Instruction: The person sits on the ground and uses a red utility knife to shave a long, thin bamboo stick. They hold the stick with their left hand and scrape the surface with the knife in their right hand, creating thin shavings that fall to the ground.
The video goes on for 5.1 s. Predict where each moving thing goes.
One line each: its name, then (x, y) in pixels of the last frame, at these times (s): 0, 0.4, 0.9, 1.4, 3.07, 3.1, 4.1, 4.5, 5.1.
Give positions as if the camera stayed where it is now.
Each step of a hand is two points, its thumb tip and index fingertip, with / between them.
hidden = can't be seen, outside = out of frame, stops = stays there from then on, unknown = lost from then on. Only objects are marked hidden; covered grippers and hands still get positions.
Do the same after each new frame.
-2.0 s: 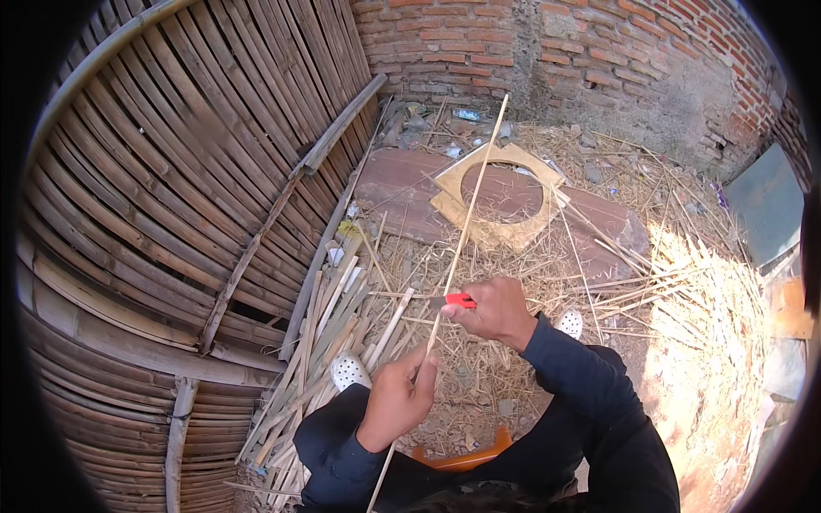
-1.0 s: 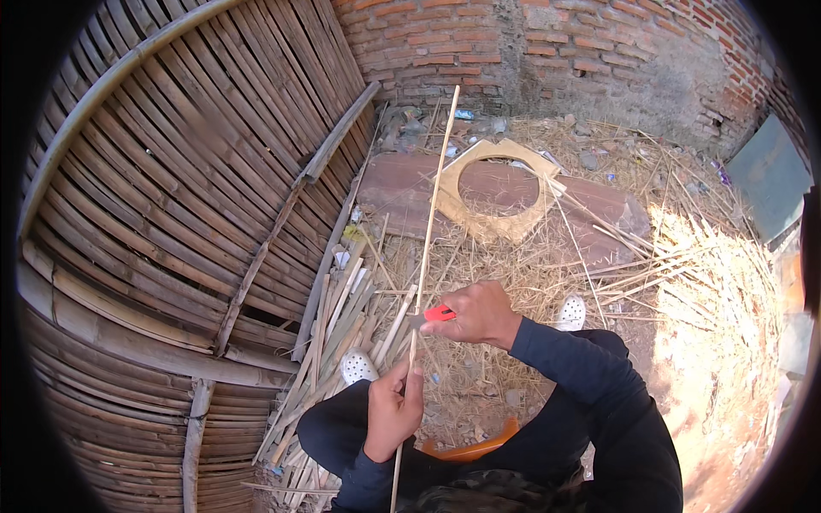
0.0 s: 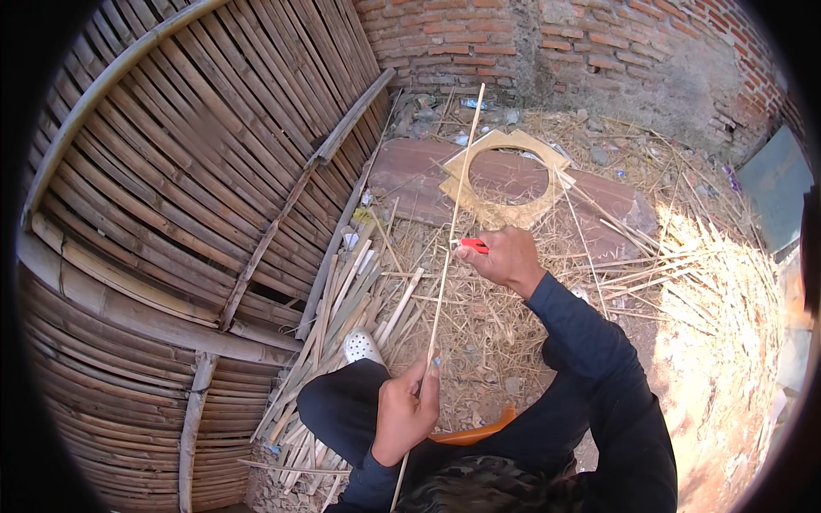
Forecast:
long thin bamboo stick: (441, 292) (454, 303) (485, 308) (422, 309) (429, 312) (432, 310) (442, 320) (417, 309) (424, 304)
red utility knife: (472, 245) (483, 236) (535, 194) (455, 304) (447, 297) (451, 286) (514, 214) (444, 319) (449, 301)
left hand: (431, 375)/(433, 356) (437, 399)/(439, 380) (437, 463)/(439, 449) (417, 377)/(431, 368) (428, 381)/(430, 360) (430, 382)/(432, 362) (426, 423)/(442, 405) (416, 382)/(429, 368) (421, 382)/(438, 375)
right hand: (454, 257)/(484, 256) (463, 245)/(492, 249) (523, 189)/(546, 205) (442, 320)/(478, 307) (431, 320)/(467, 303) (435, 303)/(471, 291) (491, 207)/(518, 232) (428, 346)/(465, 324) (433, 323)/(462, 305)

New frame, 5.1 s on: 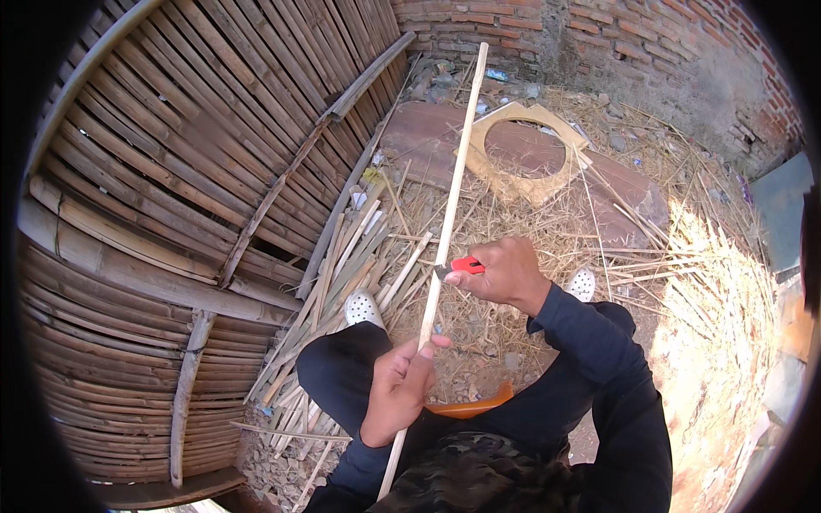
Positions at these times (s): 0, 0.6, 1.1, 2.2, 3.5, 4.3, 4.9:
long thin bamboo stick: (440, 265) (448, 271) (443, 271) (451, 279) (436, 266) (431, 269) (437, 273)
red utility knife: (464, 265) (476, 231) (448, 329) (481, 219) (445, 314) (444, 301) (468, 249)
left hand: (431, 349)/(448, 343) (433, 363)/(449, 354) (415, 349)/(441, 363) (432, 363)/(448, 375) (426, 352)/(441, 355) (427, 344)/(440, 346) (429, 353)/(444, 357)
right hand: (446, 288)/(477, 271) (456, 246)/(491, 244) (433, 339)/(471, 310) (458, 234)/(492, 235) (429, 315)/(468, 295) (430, 318)/(463, 299) (448, 264)/(481, 255)

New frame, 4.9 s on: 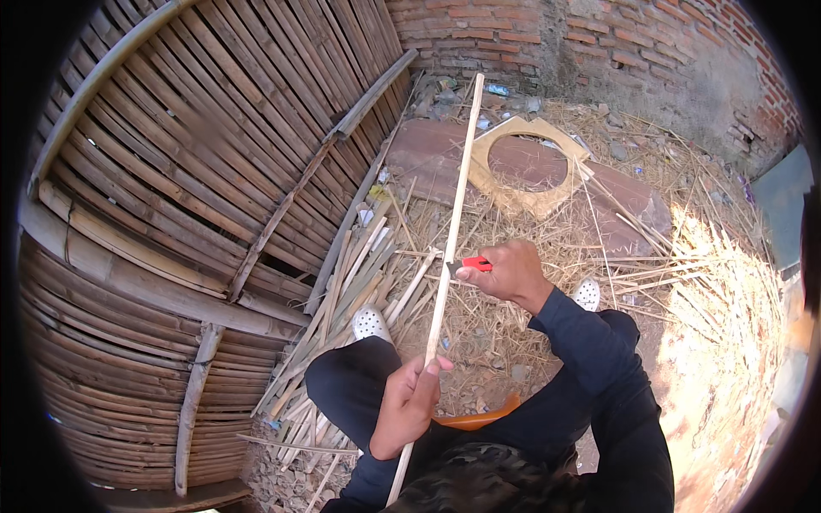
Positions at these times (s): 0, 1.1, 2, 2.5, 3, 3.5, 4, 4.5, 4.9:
long thin bamboo stick: (444, 287) (439, 277) (444, 275) (456, 287) (451, 289) (448, 289) (477, 300) (479, 301) (522, 306)
red utility knife: (473, 264) (445, 336) (476, 260) (488, 248) (462, 316) (467, 289) (513, 208) (514, 208) (600, 170)
left hand: (436, 363)/(451, 368) (430, 363)/(442, 354) (437, 354)/(451, 346) (444, 375)/(460, 367) (441, 374)/(456, 365) (440, 372)/(451, 360) (455, 391)/(465, 379) (455, 401)/(467, 387) (449, 445)/(466, 435)
right hand: (454, 279)/(486, 270) (432, 355)/(467, 328) (456, 276)/(493, 267) (467, 259)/(498, 259) (446, 330)/(484, 314) (449, 305)/(485, 299) (487, 223)/(517, 233) (494, 215)/(519, 229) (595, 158)/(603, 188)

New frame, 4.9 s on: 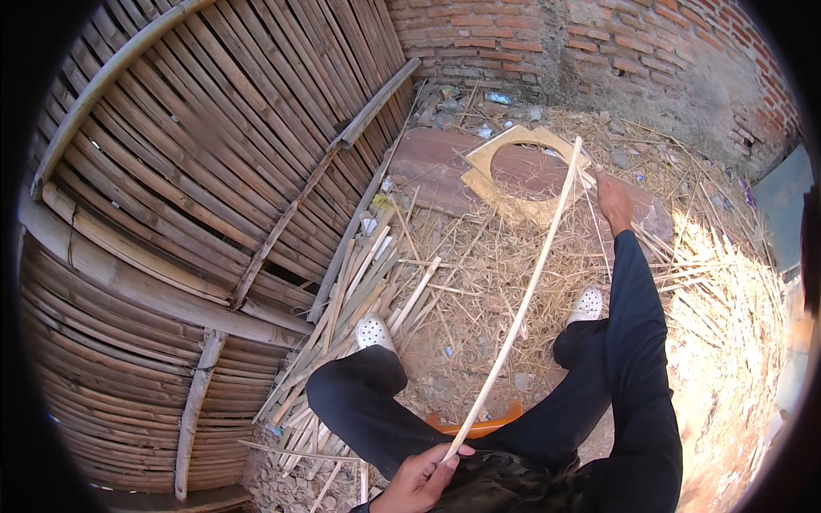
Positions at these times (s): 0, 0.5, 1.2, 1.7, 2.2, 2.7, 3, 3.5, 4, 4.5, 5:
long thin bamboo stick: (522, 312) (455, 291) (449, 289) (451, 290) (459, 290) (509, 324) (504, 332) (439, 292) (450, 284) (455, 286) (465, 277)
red utility knife: (598, 176) (472, 319) (466, 303) (480, 261) (471, 303) (568, 180) (580, 181) (557, 206) (473, 296) (471, 299) (486, 280)
left hand: (453, 449)/(469, 440) (443, 369)/(454, 352) (444, 366)/(448, 343) (446, 373)/(450, 351) (450, 385)/(457, 363) (467, 436)/(479, 416) (458, 453)/(471, 433) (422, 408)/(432, 394) (427, 373)/(452, 366) (431, 365)/(461, 371) (436, 376)/(467, 379)
right hand: (593, 164)/(602, 194) (459, 338)/(490, 319) (451, 322)/(477, 299) (461, 279)/(488, 272) (456, 318)/(485, 303) (552, 174)/(571, 192) (573, 173)/(589, 193) (539, 200)/(560, 227) (457, 316)/(482, 301) (455, 317)/(491, 299) (466, 300)/(506, 280)

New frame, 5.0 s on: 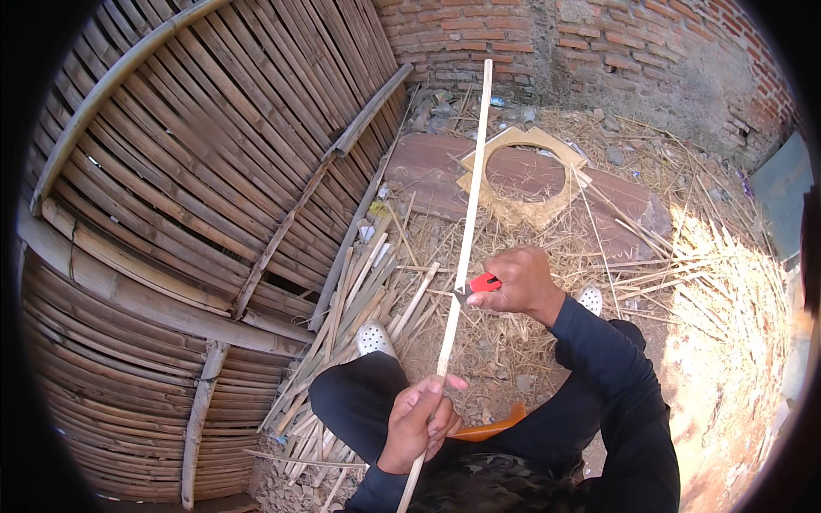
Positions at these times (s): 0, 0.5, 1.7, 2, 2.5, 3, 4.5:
long thin bamboo stick: (460, 282) (505, 304) (495, 310) (505, 315) (541, 323) (447, 305) (462, 277)
red utility knife: (482, 285) (548, 189) (538, 207) (543, 204) (606, 166) (579, 202) (484, 262)
left hand: (433, 381)/(465, 383) (443, 448)/(473, 454) (434, 442)/(440, 464) (440, 457)/(433, 482) (433, 494)/(429, 507) (419, 427)/(419, 448) (465, 333)/(468, 347)
right hand: (463, 305)/(503, 284) (534, 190)/(552, 201) (525, 210)/(542, 220) (530, 207)/(549, 214) (594, 166)/(605, 191) (568, 213)/(591, 217) (467, 272)/(495, 265)

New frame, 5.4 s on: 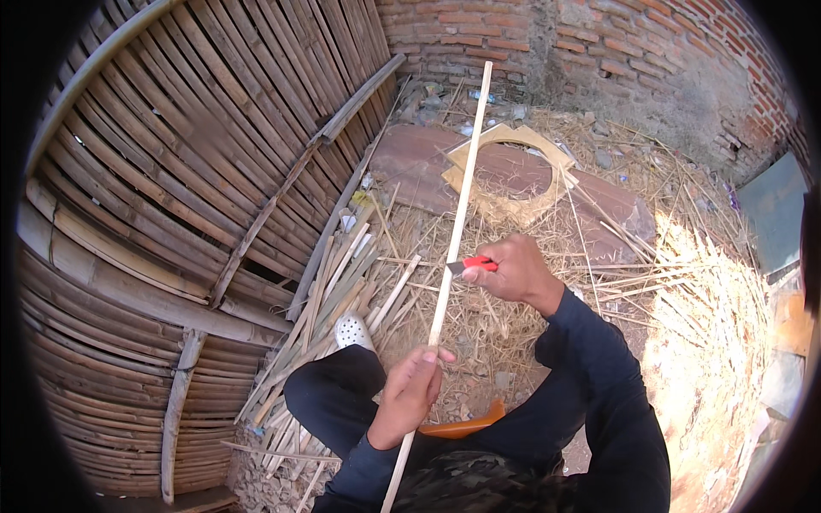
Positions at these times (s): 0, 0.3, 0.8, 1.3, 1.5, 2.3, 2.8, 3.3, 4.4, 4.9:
long thin bamboo stick: (446, 285) (451, 281) (437, 282) (436, 282) (459, 297) (440, 296) (485, 317) (474, 284) (439, 287) (433, 272)
red utility knife: (476, 263) (478, 256) (448, 305) (448, 306) (492, 226) (457, 289) (533, 188) (614, 224) (463, 263) (455, 280)
left hand: (434, 354)/(453, 362) (439, 357)/(453, 350) (442, 372)/(439, 355) (446, 388)/(440, 368) (453, 392)/(447, 373) (452, 401)/(448, 384) (464, 438)/(464, 421) (422, 451)/(430, 447) (427, 386)/(423, 353) (424, 385)/(419, 351)
right hand: (463, 271)/(492, 268) (455, 281)/(490, 278) (435, 312)/(473, 297) (438, 310)/(469, 295) (460, 248)/(486, 256) (445, 288)/(470, 284) (516, 187)/(535, 200) (622, 203)/(621, 224) (439, 302)/(469, 287) (436, 305)/(473, 287)

